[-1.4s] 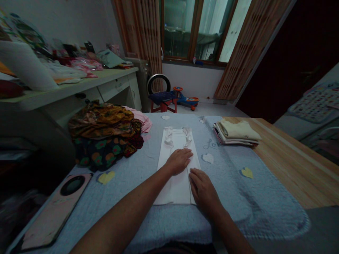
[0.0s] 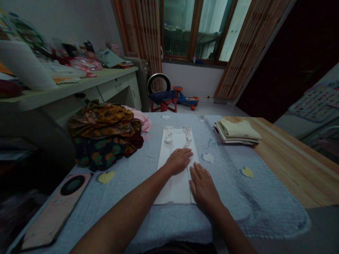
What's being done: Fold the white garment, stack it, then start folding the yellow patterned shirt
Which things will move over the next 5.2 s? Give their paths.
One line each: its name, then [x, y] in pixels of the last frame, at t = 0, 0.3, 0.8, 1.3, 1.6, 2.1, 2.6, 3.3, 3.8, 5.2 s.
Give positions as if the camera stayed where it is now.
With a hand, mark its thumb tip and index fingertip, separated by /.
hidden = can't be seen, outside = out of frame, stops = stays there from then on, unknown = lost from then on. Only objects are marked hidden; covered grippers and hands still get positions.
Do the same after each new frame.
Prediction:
right hand: [192, 181]/[190, 168] [192, 181]/[188, 170] [192, 181]/[186, 172] [191, 182]/[184, 176] [193, 183]/[190, 169] [191, 185]/[189, 170] [193, 187]/[186, 175] [195, 188]/[189, 173] [194, 189]/[186, 177] [193, 174]/[189, 167]

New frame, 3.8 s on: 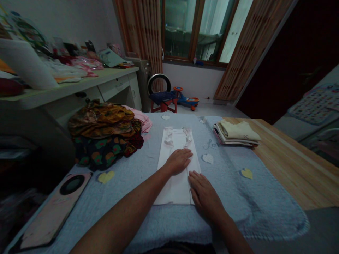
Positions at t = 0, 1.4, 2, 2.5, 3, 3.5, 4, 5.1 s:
right hand: [194, 190]/[186, 178] [192, 175]/[189, 167] [194, 182]/[189, 174] [193, 154]/[189, 154] [191, 149]/[188, 145] [190, 142]/[189, 142] [190, 143]/[187, 138] [188, 138]/[187, 138]

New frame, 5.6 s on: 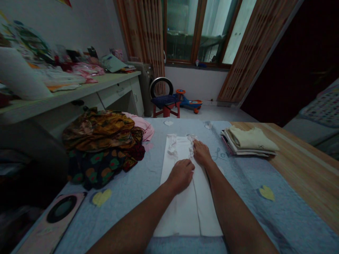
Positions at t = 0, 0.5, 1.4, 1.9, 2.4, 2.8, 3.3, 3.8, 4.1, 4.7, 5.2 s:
left hand: [192, 173]/[194, 171] [192, 173]/[194, 171] [191, 173]/[195, 170] [189, 170]/[193, 167] [172, 156]/[170, 150] [172, 158]/[174, 150] [171, 158]/[176, 154] [169, 155]/[172, 149] [169, 147]/[172, 141] [168, 138]/[169, 134] [170, 135]/[170, 135]
right hand: [194, 148]/[193, 142] [196, 145]/[193, 140] [196, 145]/[194, 140] [197, 147]/[194, 140] [181, 148]/[177, 143] [178, 153]/[171, 148] [176, 151]/[172, 151] [174, 153]/[173, 153] [174, 153]/[173, 153] [175, 153]/[171, 150] [174, 153]/[171, 151]

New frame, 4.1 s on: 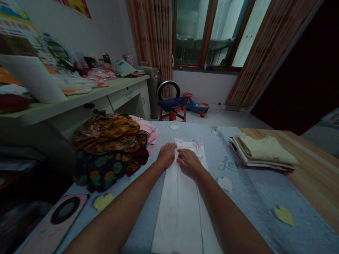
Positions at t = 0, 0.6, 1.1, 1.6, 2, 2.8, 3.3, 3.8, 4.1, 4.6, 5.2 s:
left hand: [173, 152]/[176, 146] [173, 143]/[174, 138] [175, 140]/[175, 139] [172, 140]/[173, 138] [173, 147]/[177, 144] [175, 151]/[180, 148] [179, 156]/[179, 148] [174, 155]/[178, 151] [175, 152]/[178, 148] [175, 151]/[176, 145] [174, 179]/[180, 171]

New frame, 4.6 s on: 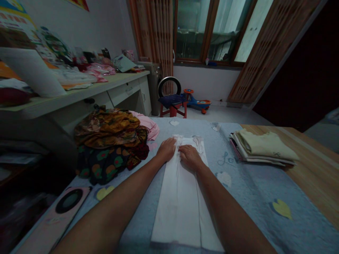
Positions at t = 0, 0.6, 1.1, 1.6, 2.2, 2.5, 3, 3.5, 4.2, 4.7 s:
left hand: [175, 147]/[176, 141] [174, 173]/[180, 166] [175, 178]/[178, 167] [173, 174]/[179, 169] [172, 173]/[177, 165] [172, 173]/[177, 165] [172, 173]/[179, 166] [173, 173]/[181, 168] [178, 180]/[181, 167] [178, 179]/[180, 166]
right hand: [181, 153]/[177, 152] [180, 155]/[178, 152] [182, 155]/[180, 148] [180, 178]/[177, 177] [180, 180]/[174, 173] [178, 181]/[177, 168] [178, 189]/[176, 184] [176, 192]/[175, 194] [175, 222]/[174, 222] [168, 237]/[158, 215]

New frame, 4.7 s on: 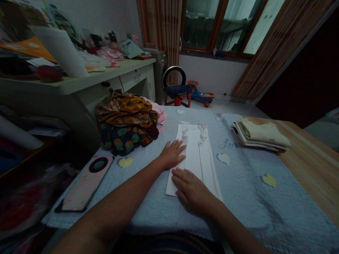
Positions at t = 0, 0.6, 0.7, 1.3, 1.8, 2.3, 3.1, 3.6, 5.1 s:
left hand: [184, 157]/[186, 147] [184, 156]/[187, 149] [184, 156]/[187, 148] [184, 157]/[186, 147] [184, 154]/[186, 147] [184, 155]/[185, 147] [185, 158]/[186, 146] [183, 155]/[186, 147] [199, 150]/[203, 147]
right hand: [178, 193]/[170, 179] [181, 188]/[172, 178] [182, 190]/[172, 180] [178, 187]/[170, 176] [177, 185]/[170, 173] [176, 195]/[167, 180] [179, 196]/[167, 190] [182, 200]/[169, 197] [203, 171]/[197, 161]

